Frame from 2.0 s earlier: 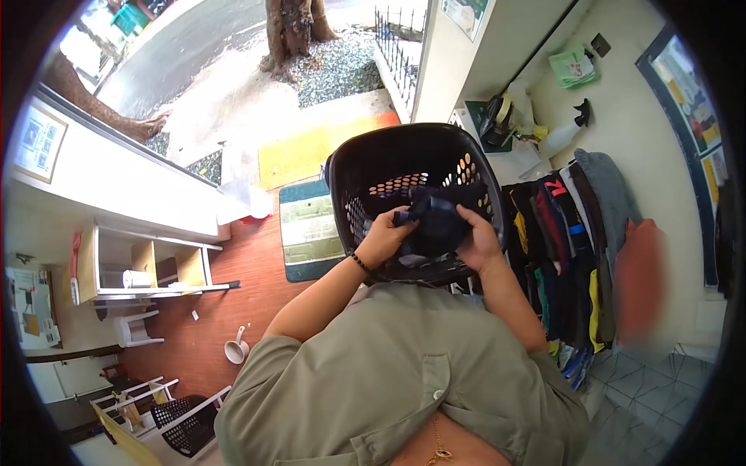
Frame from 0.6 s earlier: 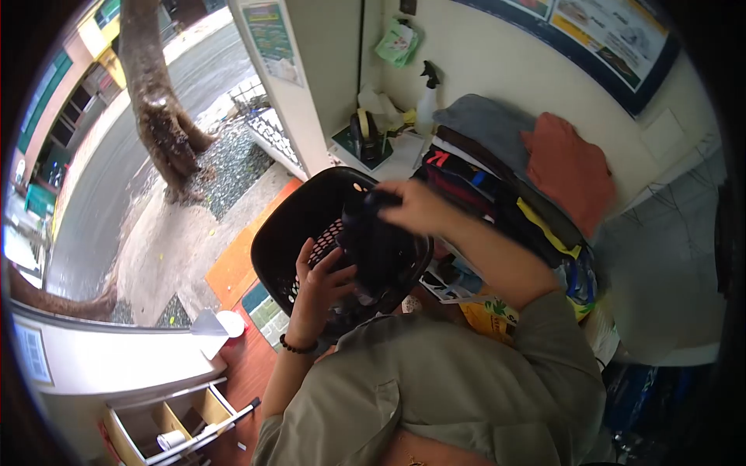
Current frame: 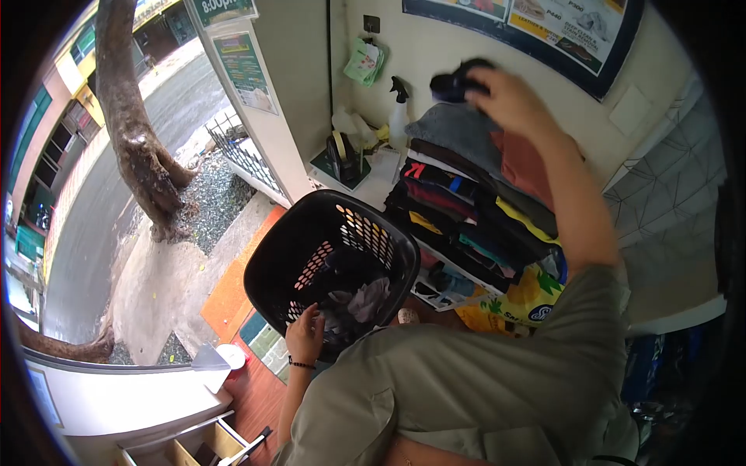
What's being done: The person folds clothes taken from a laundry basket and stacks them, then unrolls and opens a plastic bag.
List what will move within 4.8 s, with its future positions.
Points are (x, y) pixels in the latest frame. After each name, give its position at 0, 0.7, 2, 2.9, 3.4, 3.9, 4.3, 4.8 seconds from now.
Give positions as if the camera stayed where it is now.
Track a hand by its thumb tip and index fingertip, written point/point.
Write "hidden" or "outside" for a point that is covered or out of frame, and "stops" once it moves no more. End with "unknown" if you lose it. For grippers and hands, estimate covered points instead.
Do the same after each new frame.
dark navy garment: (459, 82) (446, 121) (452, 128) hidden hidden hidden hidden hidden
black shirt with red and white print: hidden hidden (336, 256) (419, 141) (470, 129) stops
left hand: (321, 318)/(314, 307) (320, 318)/(314, 311) (324, 316)/(316, 316) (324, 265)/(319, 234) outside outside (388, 424)/(388, 435) (334, 351)/(331, 347)
right hand: (469, 93)/(468, 80) (433, 130)/(454, 110) (343, 216)/(329, 214) (449, 117)/(437, 117) (503, 129)/(498, 126) (454, 134)/(465, 114) (350, 262)/(346, 262) (354, 304)/(352, 300)

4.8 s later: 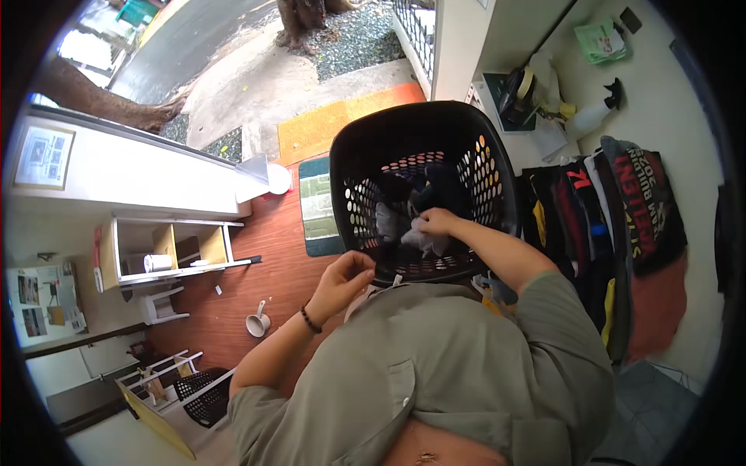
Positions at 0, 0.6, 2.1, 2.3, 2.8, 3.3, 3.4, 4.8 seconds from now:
light gray garment: (424, 238) (395, 214) (686, 300) (668, 297) (662, 284) (667, 304) (664, 290) (654, 317)
left hand: (372, 273)/(372, 266) (393, 212)/(411, 194) (420, 216)/(428, 203) (422, 220)/(428, 205) (420, 231)/(424, 213) (396, 233)/(398, 211) (395, 239)/(398, 218) (383, 219)/(377, 202)
right hand: (422, 231)/(423, 225) (430, 250)/(432, 213) (696, 319)/(691, 310) (677, 315)/(682, 320) (656, 265)/(676, 265) (661, 300)/(675, 296) (649, 298)/(671, 292) (442, 182)/(436, 172)

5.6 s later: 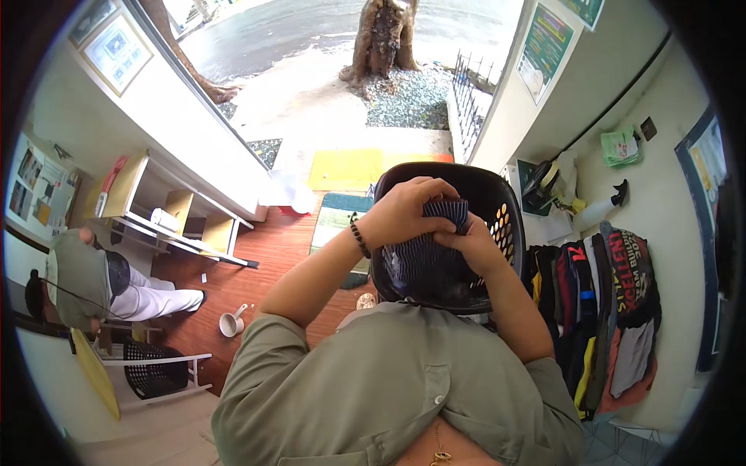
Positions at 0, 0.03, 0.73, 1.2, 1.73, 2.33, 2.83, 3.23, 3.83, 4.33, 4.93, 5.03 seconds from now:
blue striped garment: (427, 242) (426, 243) (421, 253) (466, 269) (662, 346) (636, 355) stops
left hand: (450, 231)/(455, 202) (449, 233)/(456, 202) (414, 214)/(439, 230) (445, 280)/(467, 267) (425, 274)/(437, 260) (423, 278)/(431, 267) (420, 271)/(426, 265) (418, 271)/(420, 266) (417, 269)/(423, 261) (399, 252)/(402, 240) (393, 255)/(397, 243) (393, 254)/(397, 243)
right hand: (435, 237)/(432, 224) (433, 234)/(430, 223) (415, 294)/(413, 258) (482, 263)/(480, 252) (674, 349)/(675, 349) (634, 326)/(651, 332) (572, 325)/(563, 309) (512, 458)/(485, 458) (387, 456)/(397, 448) outside outside/(325, 465) outside/(317, 463)

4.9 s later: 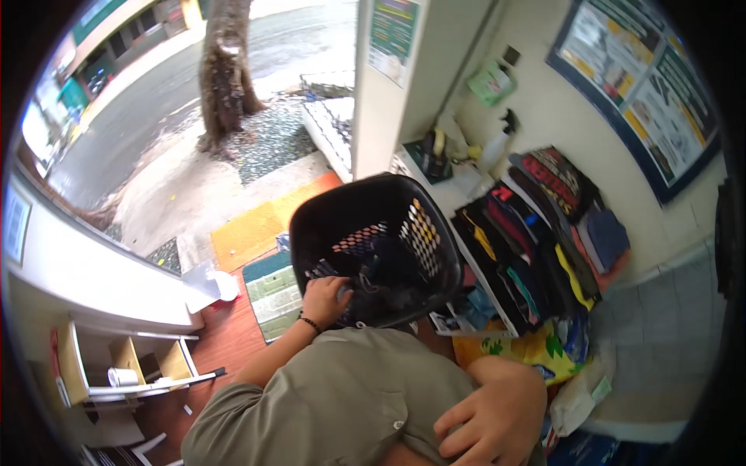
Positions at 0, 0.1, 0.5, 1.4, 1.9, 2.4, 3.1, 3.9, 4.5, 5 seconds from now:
right hand: outside outside outside outside outside outside (376, 170)/(373, 178) (449, 132)/(454, 136) (442, 131)/(445, 134) (439, 117)/(434, 118)

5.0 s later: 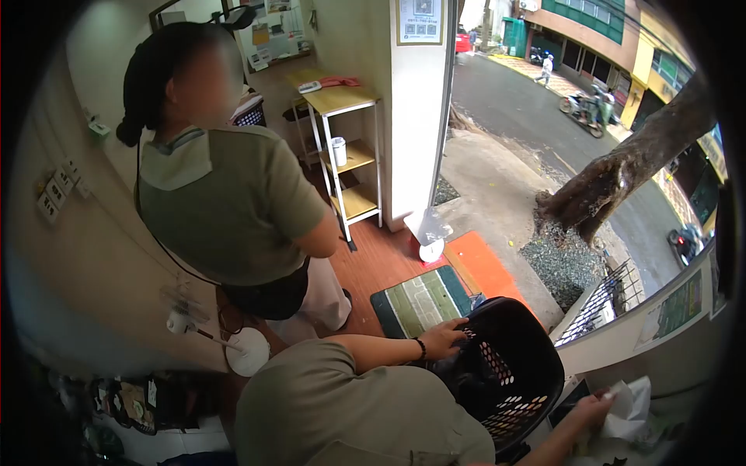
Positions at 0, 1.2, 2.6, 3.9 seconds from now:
roll of white plastic bags: (618, 408) (487, 400) (498, 366) hidden
translucent white plastic bag: hidden (449, 305) (463, 366) (474, 387)
left hand: (456, 350)/(465, 340) (418, 231)/(434, 237) (473, 351)/(466, 348) (451, 363)/(452, 356)
right hand: (614, 395)/(612, 393) (516, 386)/(509, 381) (494, 372)/(500, 368) (508, 387)/(507, 387)

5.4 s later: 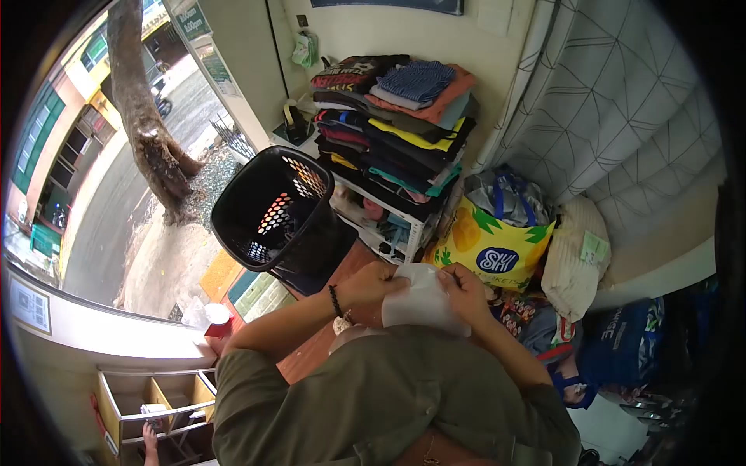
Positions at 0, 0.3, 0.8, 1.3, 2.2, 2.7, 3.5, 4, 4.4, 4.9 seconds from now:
translucent white plastic bag: (420, 301) (423, 292) (450, 275) (418, 262) (354, 266) (344, 258) (345, 236) (342, 176) (344, 269) (360, 300)
left hand: (406, 287)/(403, 282) (429, 271)/(429, 277) (432, 265)/(429, 263) (424, 265)/(417, 272) (358, 255)/(362, 247) (299, 265)/(300, 259) (267, 246)/(268, 238) (262, 265)/(264, 260) (255, 271)/(258, 260) (310, 341)/(317, 338)
right hand: (440, 276)/(441, 275) (439, 284)/(444, 282) (495, 262)/(492, 268) (421, 266)/(433, 258) (364, 254)/(360, 238) (410, 219)/(413, 217) (448, 188)/(440, 181) (468, 208)/(467, 191) (455, 235)/(452, 231) (457, 294)/(462, 289)

